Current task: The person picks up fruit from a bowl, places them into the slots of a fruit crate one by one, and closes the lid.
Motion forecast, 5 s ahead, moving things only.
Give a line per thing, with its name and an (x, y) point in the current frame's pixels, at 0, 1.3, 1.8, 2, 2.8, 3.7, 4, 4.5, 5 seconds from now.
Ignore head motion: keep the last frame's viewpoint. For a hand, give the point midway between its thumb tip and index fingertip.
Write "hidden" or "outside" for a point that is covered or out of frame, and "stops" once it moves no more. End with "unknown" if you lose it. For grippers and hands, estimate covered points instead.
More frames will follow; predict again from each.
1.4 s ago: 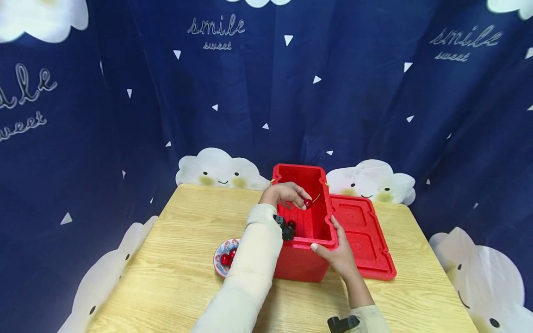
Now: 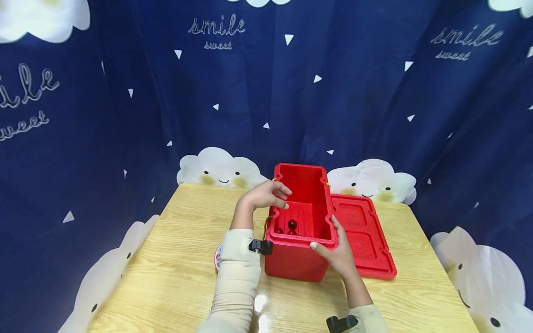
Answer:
left hand: (291, 201) (271, 225) (263, 234) (261, 239) (245, 249) stops

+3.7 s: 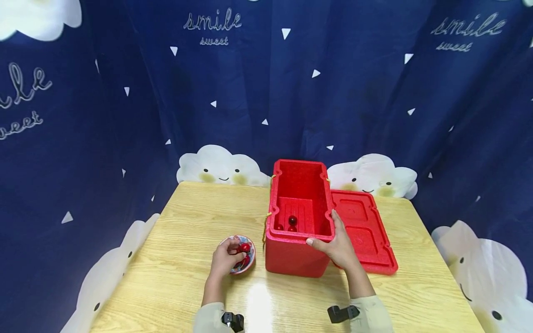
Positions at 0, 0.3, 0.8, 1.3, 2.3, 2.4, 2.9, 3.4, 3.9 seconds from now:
red cherry with stem: (247, 247) (247, 247) (247, 246) (246, 246) (244, 229) (244, 226) (249, 216) (257, 206) (265, 197)
left hand: (245, 249) (247, 249) (249, 248) (249, 248) (248, 231) (248, 227) (253, 216) (261, 207) (269, 198)

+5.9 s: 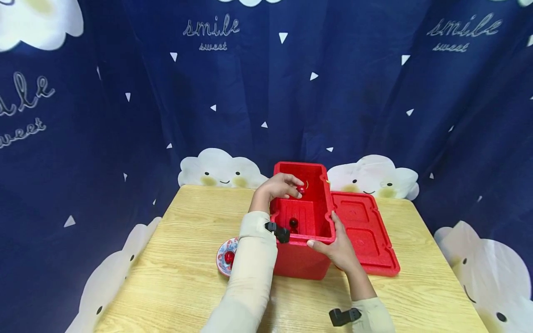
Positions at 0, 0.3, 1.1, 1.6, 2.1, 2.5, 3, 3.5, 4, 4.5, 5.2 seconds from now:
red cherry with stem: (301, 190) (303, 194) (304, 199) (301, 207) (308, 232) stops
left hand: (304, 191) (307, 196) (307, 201) (304, 200) (297, 201) (290, 202) (274, 209) (261, 218) (251, 233) (243, 244) (238, 249)

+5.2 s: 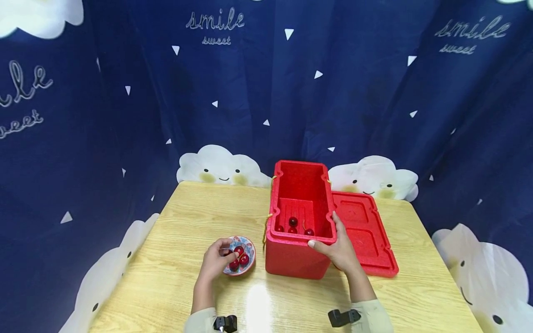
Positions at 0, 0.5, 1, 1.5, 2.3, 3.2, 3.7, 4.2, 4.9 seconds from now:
left hand: (237, 248) (243, 249) (246, 249) (246, 250) (247, 252) (248, 260) (248, 260) (248, 255) (249, 254)

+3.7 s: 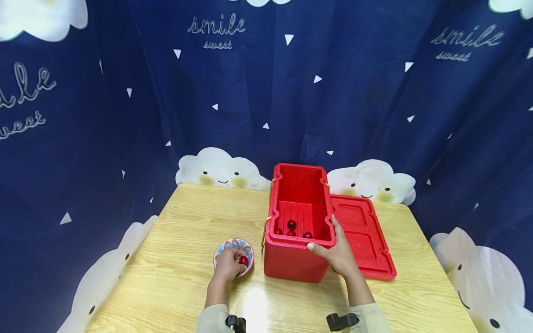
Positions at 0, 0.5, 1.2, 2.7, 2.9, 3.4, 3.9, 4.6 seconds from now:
dark red cherry with stem: (243, 261) (242, 257) (243, 255) (256, 216) (259, 211) (272, 200) (284, 196) (290, 192)
left hand: (247, 262) (246, 258) (248, 256) (260, 216) (262, 210) (275, 200) (287, 197) (293, 193)

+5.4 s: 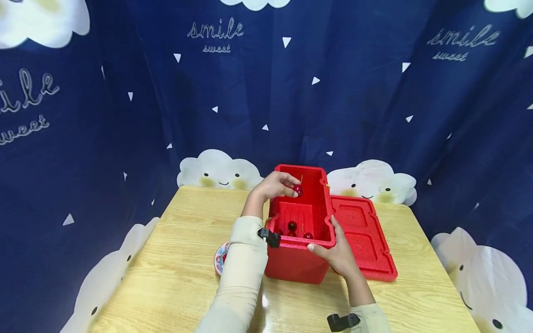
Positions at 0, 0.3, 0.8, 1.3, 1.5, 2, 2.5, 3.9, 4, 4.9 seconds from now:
dark red cherry with stem: (297, 191) (299, 194) (302, 200) (302, 201) (302, 235) hidden hidden hidden hidden hidden
left hand: (300, 190) (303, 194) (307, 199) (306, 200) (303, 198) (288, 207) (265, 219) (247, 239) (247, 239) (242, 245)

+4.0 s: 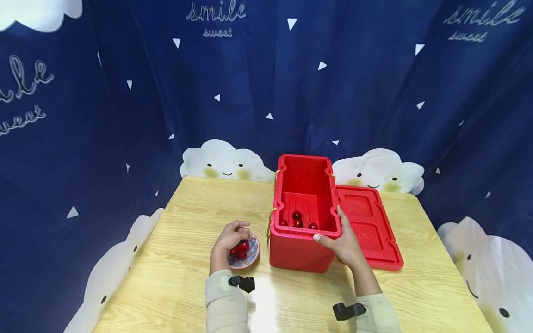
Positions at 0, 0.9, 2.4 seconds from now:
left hand: (252, 231) (247, 237) (249, 255)

